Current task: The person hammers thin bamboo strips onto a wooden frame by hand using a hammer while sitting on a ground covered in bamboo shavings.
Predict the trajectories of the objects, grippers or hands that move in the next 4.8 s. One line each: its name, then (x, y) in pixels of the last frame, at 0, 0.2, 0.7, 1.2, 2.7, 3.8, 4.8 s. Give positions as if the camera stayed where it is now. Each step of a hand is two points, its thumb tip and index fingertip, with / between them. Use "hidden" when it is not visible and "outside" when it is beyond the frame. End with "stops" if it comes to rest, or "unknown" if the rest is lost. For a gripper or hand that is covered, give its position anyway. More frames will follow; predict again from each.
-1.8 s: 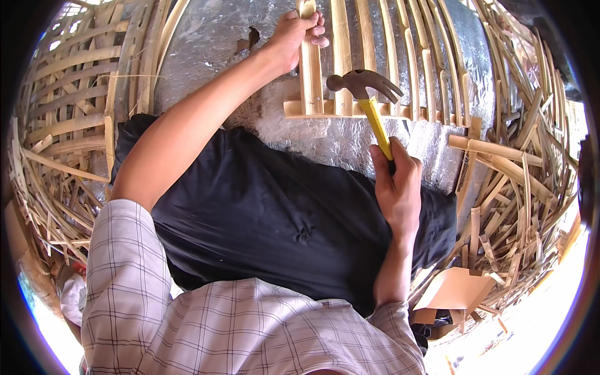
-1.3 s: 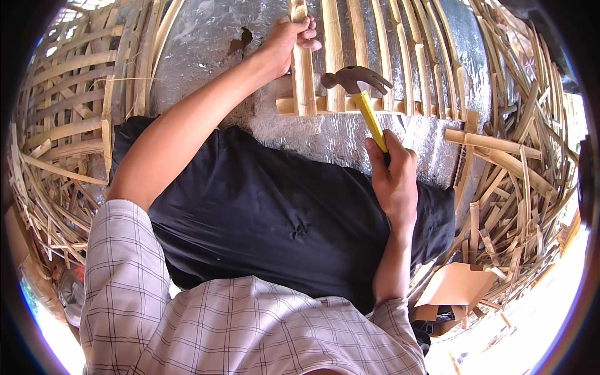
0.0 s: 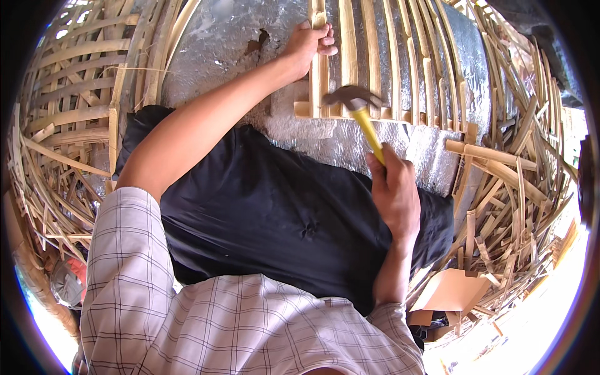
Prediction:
yellow-handled claw hammer: (365, 124) (388, 120) (372, 121) (360, 127) (370, 123) (352, 133) (423, 134)
right hand: (371, 154)/(382, 164) (381, 153)/(388, 157) (370, 155)/(377, 157) (370, 157)/(378, 156) (378, 155)/(383, 157) (364, 164)/(376, 169) (391, 161)/(393, 166)

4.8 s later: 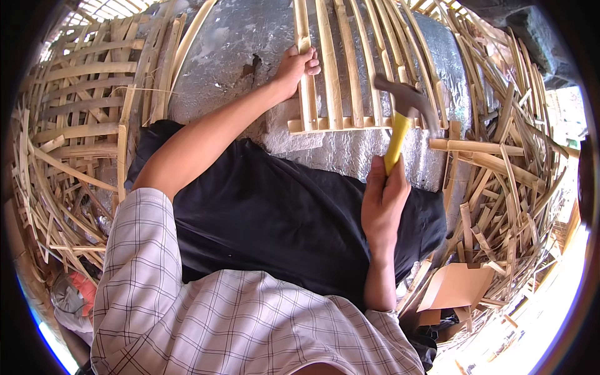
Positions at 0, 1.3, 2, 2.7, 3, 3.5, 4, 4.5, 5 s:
yellow-handled claw hammer: (400, 131) (350, 149) (392, 163) (370, 145) (345, 144) (383, 151) (341, 150) (336, 152) (374, 144)
right hand: (375, 158)/(378, 163) (340, 174)/(351, 173) (360, 172)/(365, 177) (350, 176)/(360, 180) (345, 180)/(353, 181) (353, 174)/(363, 177) (339, 181)/(350, 179) (337, 186)/(347, 183) (352, 175)/(362, 177)

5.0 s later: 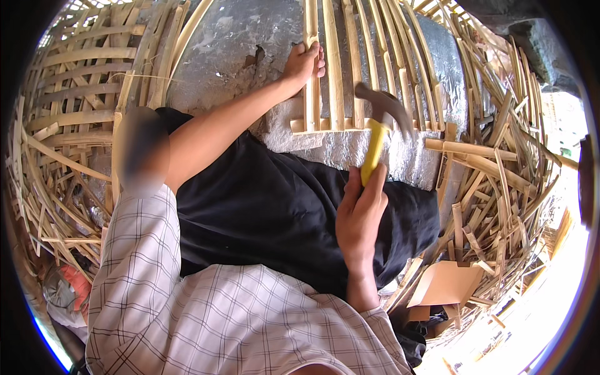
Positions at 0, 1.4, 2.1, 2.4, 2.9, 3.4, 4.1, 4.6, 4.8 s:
yellow-handled claw hammer: (376, 141) (394, 133) (393, 133) (433, 126) (408, 91) (393, 66) (380, 78) (365, 74) (352, 75)
left hand: (316, 43)/(321, 53) (304, 67)/(288, 55) (272, 122)/(273, 71) (274, 117)/(279, 67) (287, 136)/(288, 86) (287, 130)/(298, 90) (311, 125)/(312, 69) (306, 118)/(325, 84) (308, 121)/(326, 85)
right hand: (353, 171)/(362, 172) (376, 141)/(378, 151) (371, 142)/(372, 141) (404, 137)/(401, 135) (391, 89)/(403, 106) (377, 83)/(383, 92) (360, 98)/(370, 104) (346, 99)/(360, 100) (331, 106)/(350, 100)

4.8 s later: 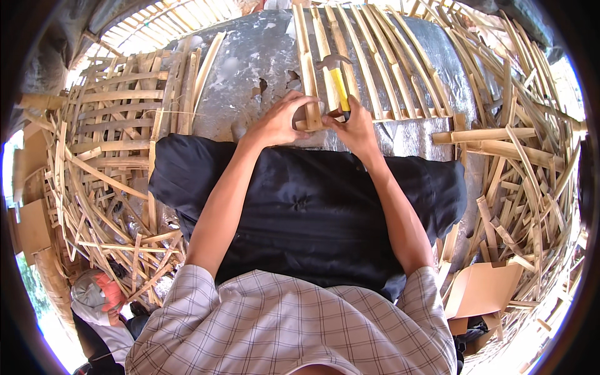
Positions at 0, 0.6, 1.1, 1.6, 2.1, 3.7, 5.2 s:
yellow-handled claw hammer: (338, 86) (331, 85) (339, 119) (342, 129) (339, 141) (338, 137) (396, 84)
left hand: (309, 135)/(318, 101) (297, 137)/(307, 103) (308, 89)/(299, 84) (318, 77)/(313, 61) (319, 78)/(315, 60) (313, 79)/(311, 62) (324, 131)/(324, 96)
right hand: (326, 118)/(342, 110) (323, 124)/(337, 108) (351, 139)/(357, 139) (350, 151)/(358, 147) (345, 165)/(355, 157) (343, 161)/(353, 159) (386, 96)/(391, 108)

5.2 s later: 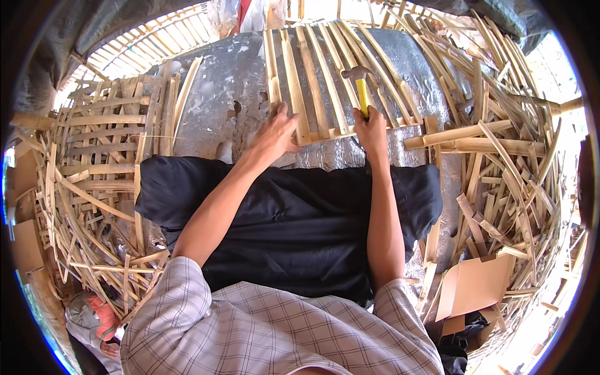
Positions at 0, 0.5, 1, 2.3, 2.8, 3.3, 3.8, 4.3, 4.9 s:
yellow-handled claw hammer: (363, 96) (318, 108) (306, 113) (385, 116) (385, 109) (383, 95) (390, 97) (384, 92) (379, 100)
slatted bamboo frame: (333, 82) (330, 78) (330, 76) (329, 74) (331, 73) (327, 56) outside outside (262, 71)
left hand: (297, 148)/(294, 114) (297, 138)/(299, 118) (299, 133)/(299, 114) (295, 131)/(298, 104) (333, 113)/(349, 86) (312, 86)/(335, 67) outside outside (231, 98)/(235, 85)
right hand: (353, 109)/(360, 119) (304, 135)/(322, 138) (288, 149)/(312, 134) (368, 114)/(367, 113) (364, 112)/(369, 117) (362, 106)/(364, 107) (368, 110)/(373, 111) (361, 105)/(369, 107) (362, 120)/(369, 122)

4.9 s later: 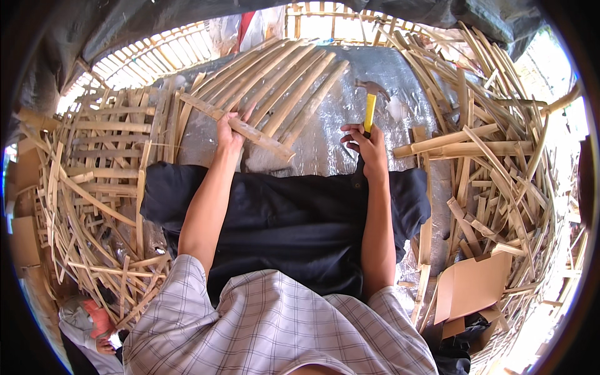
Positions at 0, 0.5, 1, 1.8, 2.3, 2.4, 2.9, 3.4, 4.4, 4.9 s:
yellow-handled claw hammer: (370, 112) (320, 124) (305, 132) (315, 124) (311, 128) (309, 129) (304, 132) (305, 133) (319, 147) (317, 151)
left hand: (235, 111)/(239, 99) (235, 119)/(232, 121) (259, 145)/(264, 132) (258, 134)/(259, 123) (247, 130)/(251, 121) (246, 130)/(250, 122) (245, 131)/(246, 122) (263, 123)/(265, 119) (280, 132)/(279, 115) (277, 135)/(278, 116)
right hand: (355, 130)/(361, 132) (314, 149)/(324, 148) (289, 165)/(310, 157) (301, 153)/(316, 151) (298, 156)/(314, 152) (298, 157)/(313, 153) (294, 162)/(310, 156) (295, 162)/(311, 157) (325, 161)/(331, 176) (327, 161)/(334, 177)

